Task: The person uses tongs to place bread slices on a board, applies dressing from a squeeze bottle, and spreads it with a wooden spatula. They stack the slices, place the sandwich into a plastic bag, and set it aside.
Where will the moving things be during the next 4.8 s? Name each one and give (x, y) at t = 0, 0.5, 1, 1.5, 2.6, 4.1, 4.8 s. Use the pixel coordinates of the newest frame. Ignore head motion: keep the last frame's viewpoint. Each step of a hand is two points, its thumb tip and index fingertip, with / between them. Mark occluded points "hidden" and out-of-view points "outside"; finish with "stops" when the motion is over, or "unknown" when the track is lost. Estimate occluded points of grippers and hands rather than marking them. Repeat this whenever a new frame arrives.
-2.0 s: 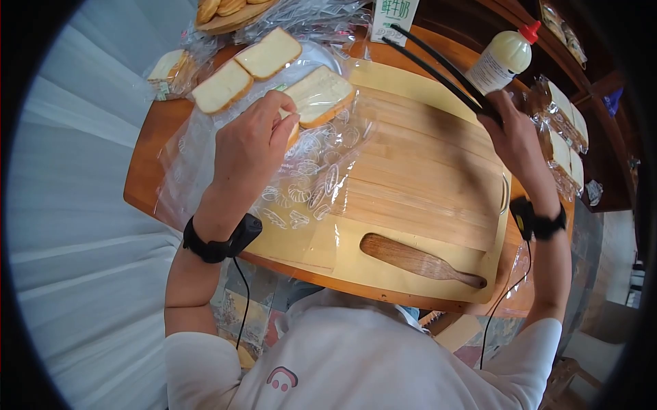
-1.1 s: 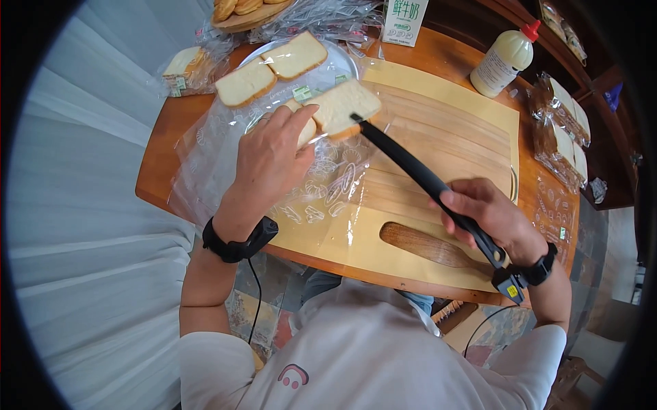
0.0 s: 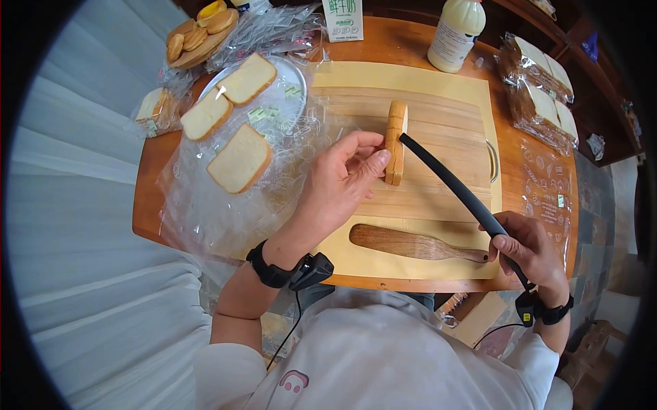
black tongs: (472, 202) (472, 210) (493, 226) (499, 159) (425, 80) stops
white bread slice: (391, 143) (393, 140) (385, 142) (373, 148) stops
white bread slice: (400, 145) (405, 145) (426, 151) (430, 157) stops
squeeze bottle with red cap: (457, 32) (457, 32) (457, 32) (457, 32) (453, 27) (539, 126) (523, 97)
left hand: (383, 156)/(382, 142) (390, 152)/(385, 142) (365, 150)/(367, 144) (344, 178)/(341, 170) (364, 143)/(360, 165) (414, 187)/(427, 114) (345, 133)/(333, 159)
right hand: (495, 237)/(487, 233) (489, 243)/(480, 247) (506, 255)/(497, 256) (527, 199)/(534, 180) (439, 39)/(458, 21) (503, 148)/(504, 130) (469, 125)/(481, 106)

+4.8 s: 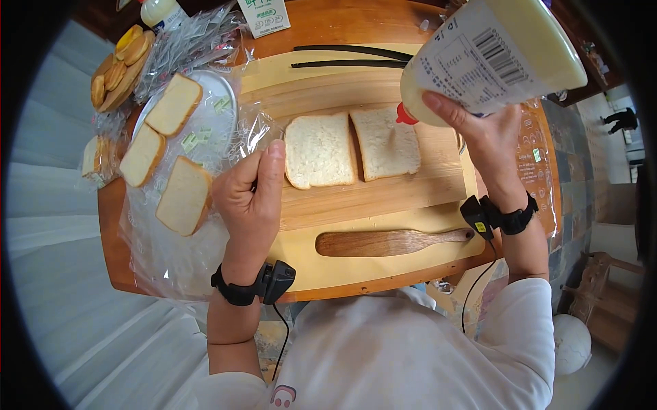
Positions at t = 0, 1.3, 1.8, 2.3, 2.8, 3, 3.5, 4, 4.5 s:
squeeze bottle with red cap: (488, 59) (456, 51) (466, 46) outside outside (399, 0) (394, 16) stops
wooden spatula: (392, 243) (392, 243) (392, 243) (392, 243) (392, 243) (392, 243) (394, 260) (447, 146) (413, 148)
left hand: (276, 147)/(271, 180) (274, 143)/(271, 177) (274, 142)/(269, 177) (278, 143)/(270, 180) (283, 141)/(274, 179) (280, 138)/(283, 150) (309, 149)/(288, 119) (371, 180)/(362, 104) (322, 186)/(308, 97)
right hand: (425, 103)/(437, 76) (396, 93)/(407, 69) (417, 91)/(425, 64) outside outside outside/(379, 18) (432, 269)/(436, 253) (488, 171)/(478, 151) (456, 164)/(443, 147)

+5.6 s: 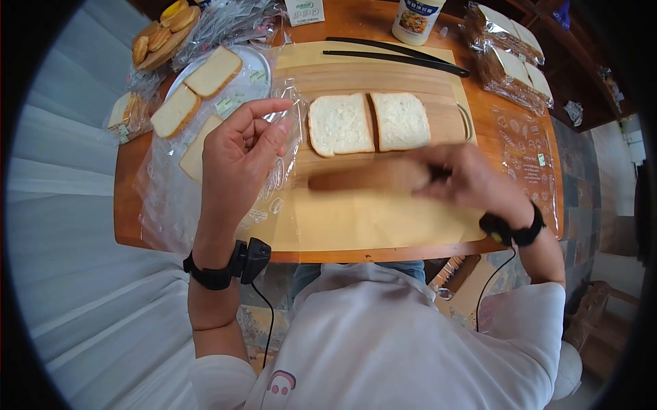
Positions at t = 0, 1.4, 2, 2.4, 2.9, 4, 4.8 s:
black tongs: (398, 53) (427, 162) (447, 135) (484, 187) (478, 196) (477, 185) (446, 107)
white bread slice: (341, 124) (341, 124) (360, 98) (406, 110) (404, 116) (400, 116) (397, 117)
wooden spatula: (385, 176) (384, 212) stops
left hand: (285, 125)/(288, 108) (284, 127)/(287, 125) (283, 137)/(286, 132) (346, 130)/(344, 120) (367, 130)/(366, 112) (365, 136)/(363, 122) (373, 157)/(366, 122)
right hand: (420, 196)/(411, 161) (441, 180)/(445, 149) (474, 173)/(480, 164) (498, 203)/(487, 210) (489, 215)/(482, 221) (493, 211)/(492, 209) (473, 129)/(478, 136)

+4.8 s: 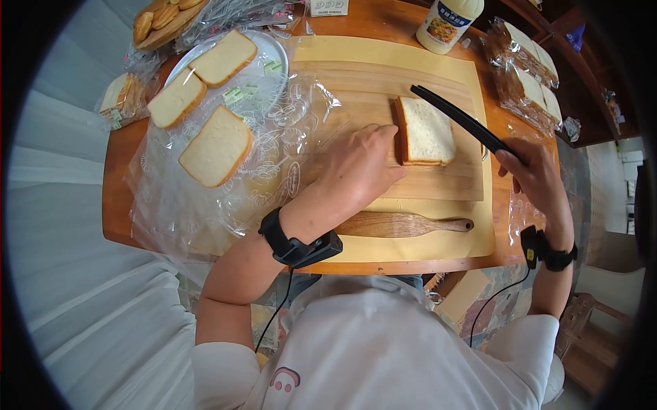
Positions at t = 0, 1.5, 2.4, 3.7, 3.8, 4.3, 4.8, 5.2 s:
black tongs: (472, 125) (491, 186) (505, 199) (509, 254) (506, 253) (498, 252) (515, 259) (535, 289)
white bread slice: (426, 130) (428, 133) (440, 137) (464, 191) (464, 191) (464, 202) (524, 200) (559, 246)
left hand: (397, 170)/(392, 131) (402, 170)/(398, 134) (397, 160)/(389, 150) (397, 147)/(388, 136) (397, 148)/(388, 137) (398, 145)/(390, 134) (382, 70)/(382, 62) (527, 217)/(521, 203)
right hand: (498, 153)/(499, 159) (511, 215)/(509, 214) (516, 224)/(515, 226) (522, 273)/(516, 280) (518, 272)/(512, 278) (509, 265)/(500, 274) (518, 276)/(506, 284) (535, 297)/(524, 301)

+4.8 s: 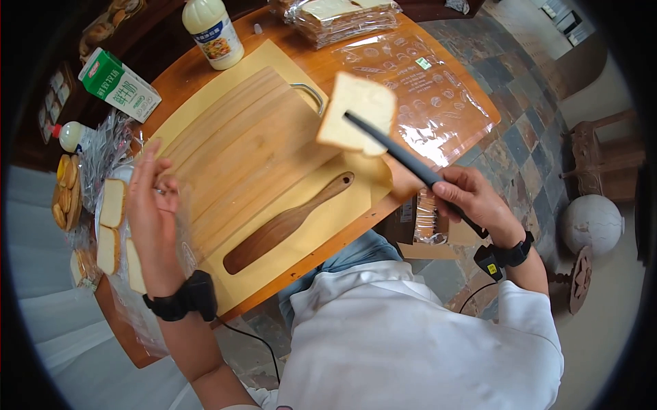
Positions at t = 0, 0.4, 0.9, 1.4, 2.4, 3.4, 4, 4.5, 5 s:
black tongs: (419, 169) (495, 172) (500, 200) (504, 190) (468, 135) (444, 126) (441, 126) (496, 188) (291, 98)
white bread slice: (358, 114) (471, 111) (471, 150) (468, 142) (414, 67) (402, 55) (389, 50) stops
clear printed plastic bag: (419, 95) (419, 95) (417, 87) (420, 84) (438, 94) (429, 90) (421, 87) (418, 96) (404, 73)
left hand: (151, 156)/(158, 142) (358, 130)/(347, 121) (436, 138)/(430, 135) (444, 123)/(444, 119) (462, 137)/(458, 130) (451, 133)/(445, 131) (434, 129)/(427, 126) (438, 152)/(425, 151) (276, 258)/(257, 285)
right hand: (434, 184)/(434, 200) (501, 180)/(492, 192) (508, 210)/(500, 221) (514, 202)/(506, 216) (471, 131)/(464, 150) (449, 123)/(442, 140) (445, 127)/(438, 143) (516, 206)/(503, 210) (336, 106)/(338, 89)

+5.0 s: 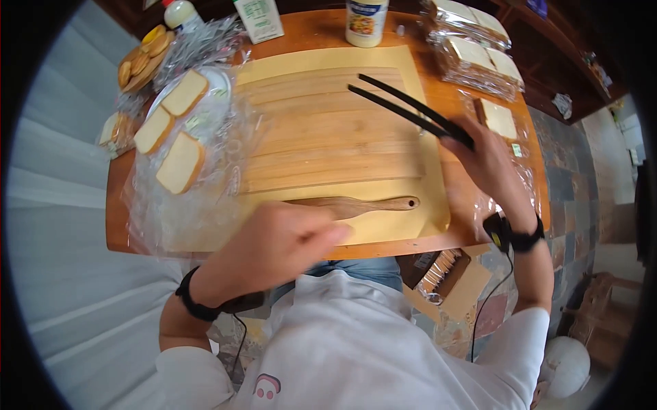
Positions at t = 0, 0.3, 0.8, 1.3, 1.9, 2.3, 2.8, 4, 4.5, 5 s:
black tongs: (413, 110) (358, 58) (326, 51) (290, 168) (288, 155) (286, 128) (269, 163) (461, 143) (397, 121) (381, 130)
clear printed plastic bag: (216, 169) (216, 169) (216, 169) (216, 169) (216, 169) (205, 174) (201, 174) (201, 161) (206, 157) (206, 157)
pair of stacked bread slices: (181, 163) (181, 163) (181, 163) (181, 163) (181, 163) (181, 163) (181, 163) (355, 124) (321, 111) (321, 117)
left hand: (339, 234)/(305, 247) (196, 214)/(203, 235) (162, 189)/(162, 197) (203, 217)/(187, 196) (209, 207)/(192, 184) (209, 197)/(189, 172) (178, 171)/(169, 173) (222, 170)/(219, 148) (291, 127)/(288, 123) (311, 126)/(302, 119)
right hand: (445, 140)/(453, 128) (381, 71)/(388, 59) (355, 57)/(354, 41) (324, 168)/(323, 147) (326, 161)/(324, 138) (311, 134)/(299, 114) (294, 168)/(305, 154) (499, 158)/(498, 166) (436, 137)/(440, 142) (419, 150)/(424, 153)

